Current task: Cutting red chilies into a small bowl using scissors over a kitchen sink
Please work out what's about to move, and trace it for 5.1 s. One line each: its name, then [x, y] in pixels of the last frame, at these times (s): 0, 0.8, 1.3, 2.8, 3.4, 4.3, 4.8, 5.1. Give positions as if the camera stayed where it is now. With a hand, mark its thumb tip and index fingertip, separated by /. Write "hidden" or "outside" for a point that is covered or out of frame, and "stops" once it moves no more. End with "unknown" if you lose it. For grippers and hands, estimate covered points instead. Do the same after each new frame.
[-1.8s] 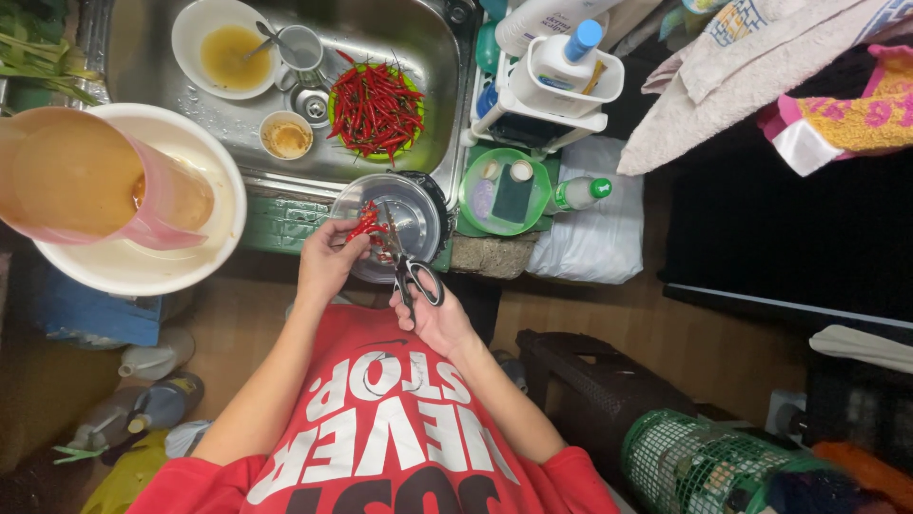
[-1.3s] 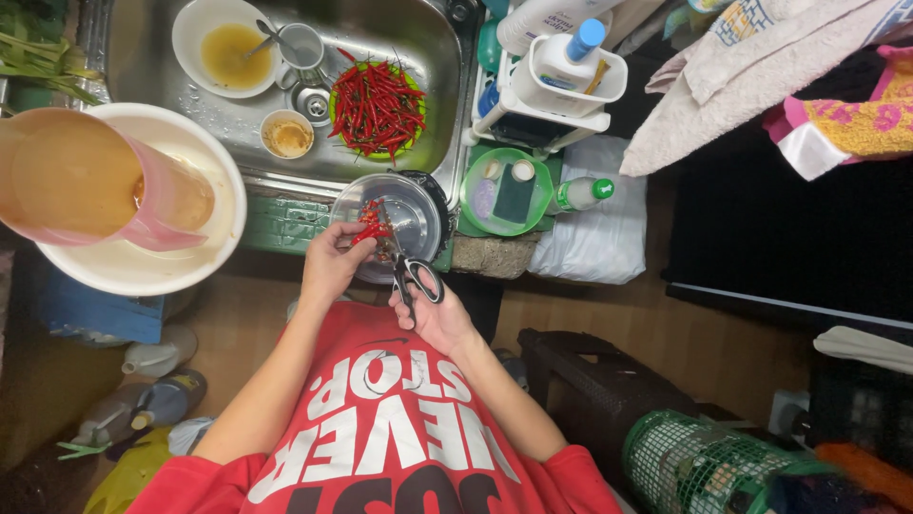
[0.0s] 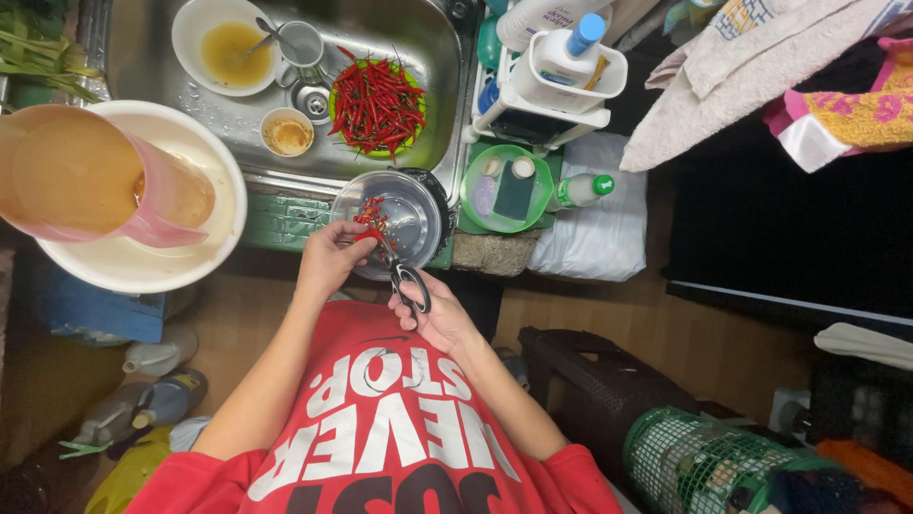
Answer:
right hand: [400, 286]/[398, 280] [404, 282]/[402, 281] [397, 285]/[397, 281] [402, 285]/[402, 279] [402, 289]/[400, 281] [412, 271]/[400, 275] [405, 278]/[400, 278] [412, 269]/[400, 277]

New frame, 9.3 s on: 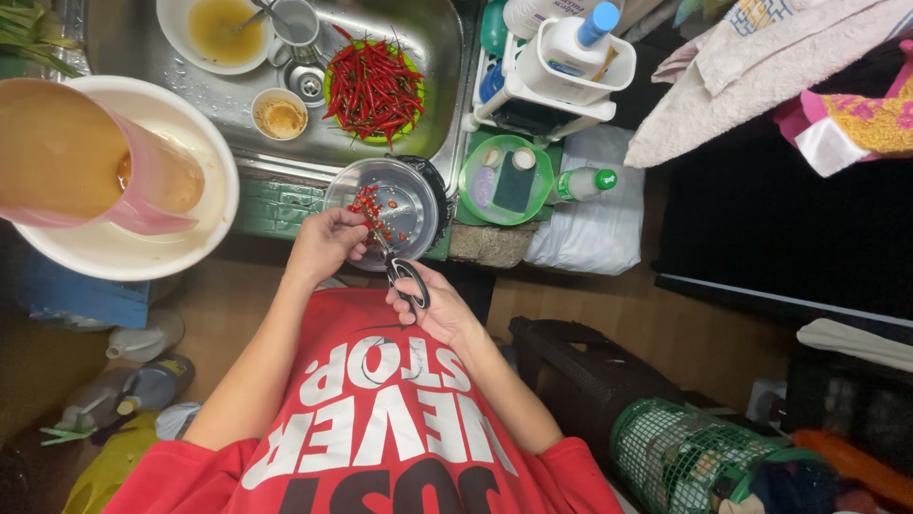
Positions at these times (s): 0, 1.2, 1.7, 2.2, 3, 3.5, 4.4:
right hand: [396, 283]/[390, 269] [407, 265]/[402, 269] [407, 267]/[400, 265] [400, 275]/[395, 262] [411, 264]/[404, 265] stops

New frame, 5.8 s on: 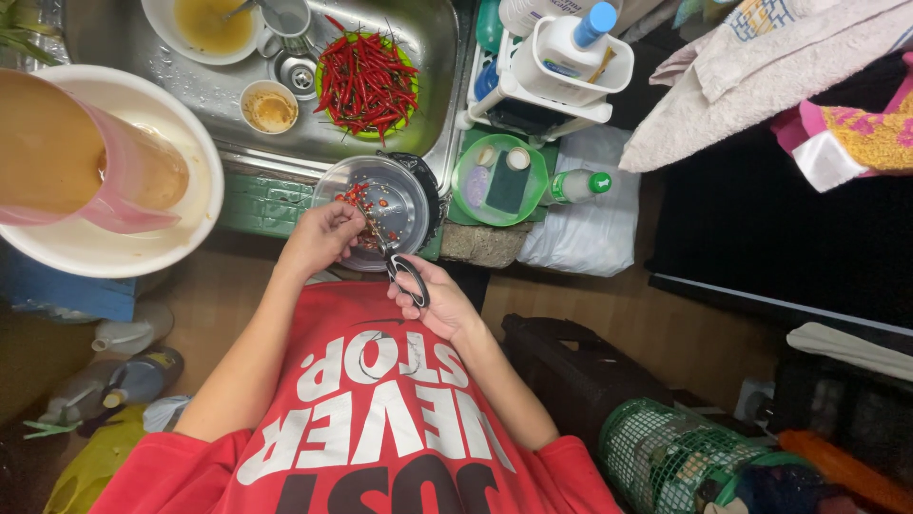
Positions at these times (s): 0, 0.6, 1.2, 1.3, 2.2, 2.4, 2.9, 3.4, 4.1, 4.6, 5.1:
black-handled kitchen scissors: [395, 264] [395, 260] [391, 260] [391, 260] [403, 249] [407, 246] [406, 252] stops
left hand: [360, 224]/[362, 224] [365, 229]/[366, 226] [364, 228]/[365, 228] [363, 229]/[365, 227] [66, 305]/[51, 295] [23, 309]/[4, 294] [299, 191]/[303, 177] [330, 98]/[334, 95] [369, 117]/[371, 108] [377, 115]/[374, 96] [376, 59]/[379, 51]
right hand: [398, 276]/[392, 261] [402, 267]/[394, 265] [400, 268]/[392, 268] [400, 268]/[393, 269] [420, 257]/[416, 267] [422, 256]/[413, 263] [418, 268]/[408, 257] [410, 271]/[407, 254] stops

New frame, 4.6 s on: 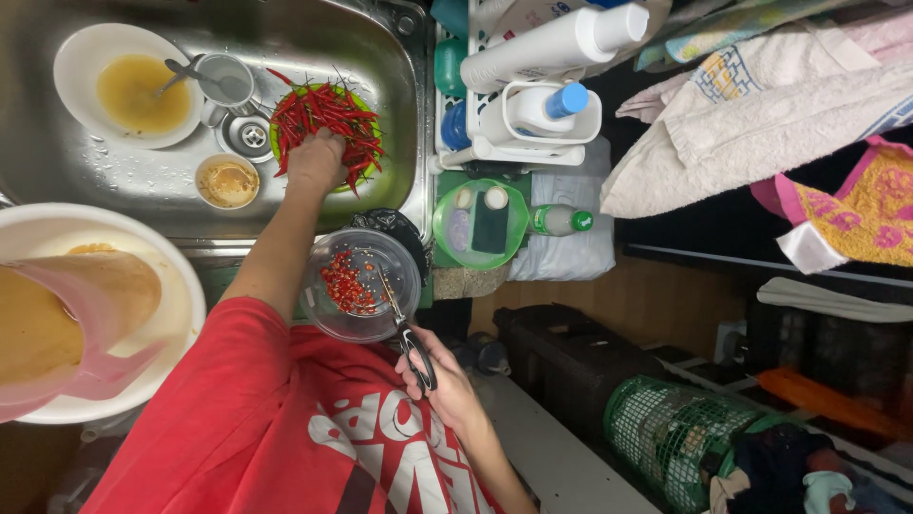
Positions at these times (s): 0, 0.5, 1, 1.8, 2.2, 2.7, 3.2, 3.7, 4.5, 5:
black-handled kitchen scissors: [407, 336] [409, 333] [402, 343] [409, 335] [407, 334] [398, 353] [393, 346] stops
small bunch of red chilies: hidden hidden [378, 172] [319, 130] [310, 221] [334, 288] [341, 305] stops
left hand: [344, 174]/[337, 153] [337, 128]/[338, 117] [361, 171]/[375, 170] [327, 138]/[336, 129] [310, 235]/[320, 215] [331, 298]/[336, 288] [348, 311]/[343, 307] [353, 313]/[343, 309] [350, 315]/[346, 306] [354, 310]/[349, 298]
right hand: [412, 351]/[407, 327] [417, 352]/[406, 329] [407, 362]/[401, 336] [417, 356]/[407, 332] [420, 349]/[404, 328] [413, 368]/[394, 345] [400, 364]/[386, 339] stops

